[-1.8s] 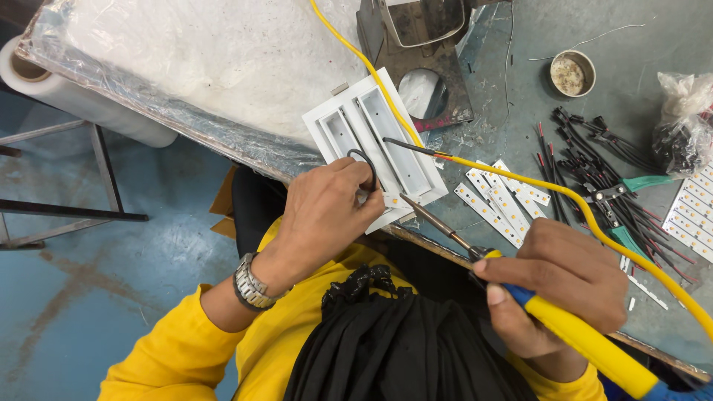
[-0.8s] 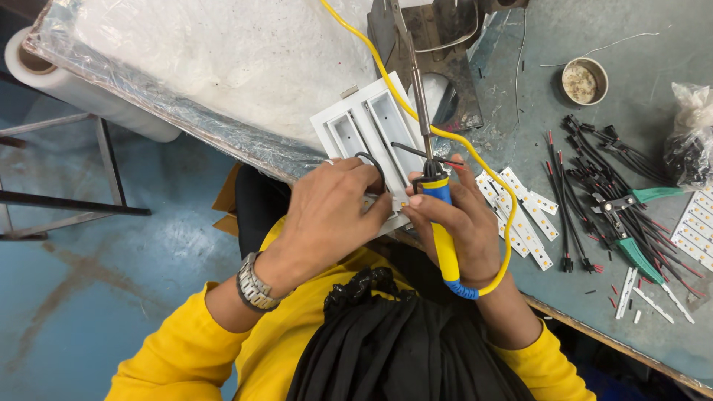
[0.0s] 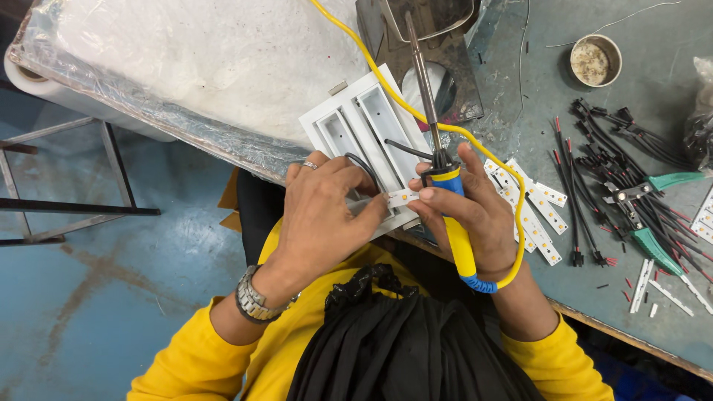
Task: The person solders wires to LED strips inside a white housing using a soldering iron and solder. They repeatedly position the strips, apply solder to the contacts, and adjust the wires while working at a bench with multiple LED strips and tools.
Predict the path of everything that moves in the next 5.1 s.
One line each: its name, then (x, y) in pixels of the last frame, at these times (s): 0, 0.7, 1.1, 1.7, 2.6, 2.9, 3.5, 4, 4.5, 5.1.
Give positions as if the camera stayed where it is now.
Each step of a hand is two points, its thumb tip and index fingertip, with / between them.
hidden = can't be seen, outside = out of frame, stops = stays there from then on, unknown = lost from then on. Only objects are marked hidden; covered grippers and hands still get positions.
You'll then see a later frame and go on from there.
yellow and blue soldering iron: (443, 169) (434, 176) (439, 180) (662, 269) (541, 280) (534, 288) (512, 296) (517, 293) (509, 293) (649, 274)
black cable with red and black leads: (364, 165) (357, 163) (359, 162) (371, 155) (379, 153) stops
right hand: (412, 202)/(428, 194) (407, 201)/(419, 196) (404, 204)/(421, 199) (689, 308)/(683, 281) (506, 267)/(524, 249) (496, 272)/(511, 255) (482, 278)/(489, 260) (486, 278)/(495, 261) (477, 276)/(487, 259) (651, 286)/(671, 258)

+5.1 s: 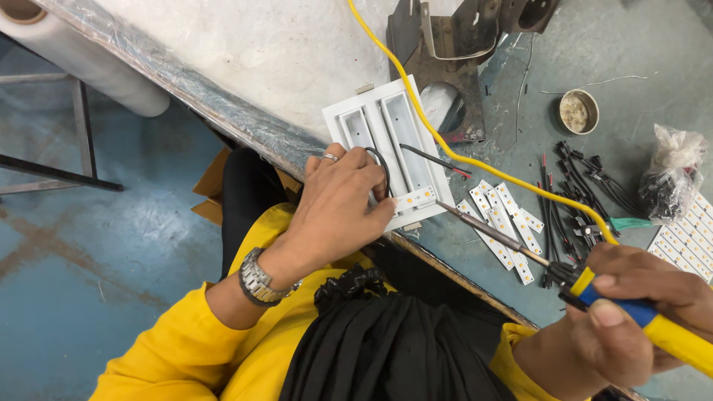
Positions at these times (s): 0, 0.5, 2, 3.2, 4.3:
yellow and blue soldering iron: (607, 299) (617, 255) (672, 233) (573, 59) (563, 53)
white LED strip: (409, 200) (410, 201) (358, 246) (358, 256) (358, 256)
white LED strip: (510, 241) (510, 241) (510, 241) (510, 241) (501, 255)
black cable with red and black leads: (382, 162) (381, 164) (349, 188) hidden hidden
black cable with red and black leads: (429, 157) (429, 157) (429, 157) (408, 183) (411, 190)
left hand: (389, 204)/(375, 202) (384, 201)/(376, 203) (346, 228)/(337, 217) (395, 188)/(416, 170) (400, 197)/(411, 187)
right hand: (608, 309)/(626, 287) (620, 296)/(647, 261) (634, 263)/(668, 239) (559, 53)/(560, 29) (505, 271)/(524, 245)

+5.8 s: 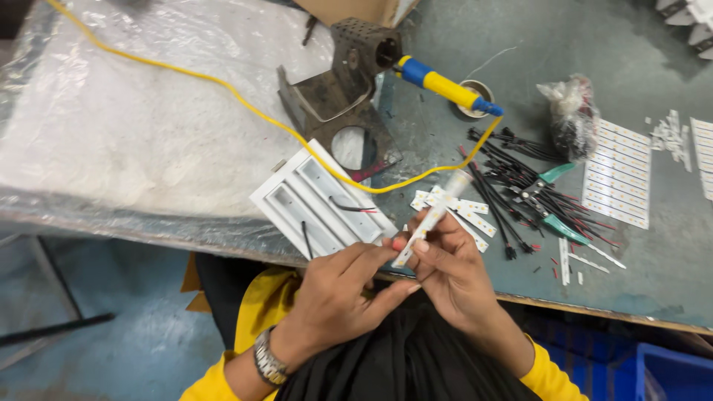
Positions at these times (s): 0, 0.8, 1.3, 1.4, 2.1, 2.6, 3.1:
white LED strip: (430, 221) (387, 234) (386, 220) (383, 222) (378, 227) stops
black cable with red and black leads: (350, 208) (350, 208) (356, 208) (363, 212) (331, 205) (329, 209) (329, 200)
left hand: (408, 287)/(392, 256) (357, 234)/(349, 216) (362, 220)/(368, 206) (365, 219)/(368, 209) (354, 246)/(353, 236) (354, 250)/(350, 242) (355, 241)/(350, 237)
right hand: (422, 243)/(416, 214) (432, 212)/(426, 201) (411, 219)/(409, 199) (408, 226)/(405, 201) (401, 232)/(399, 207) (400, 239)/(400, 213) (407, 234)/(408, 205)

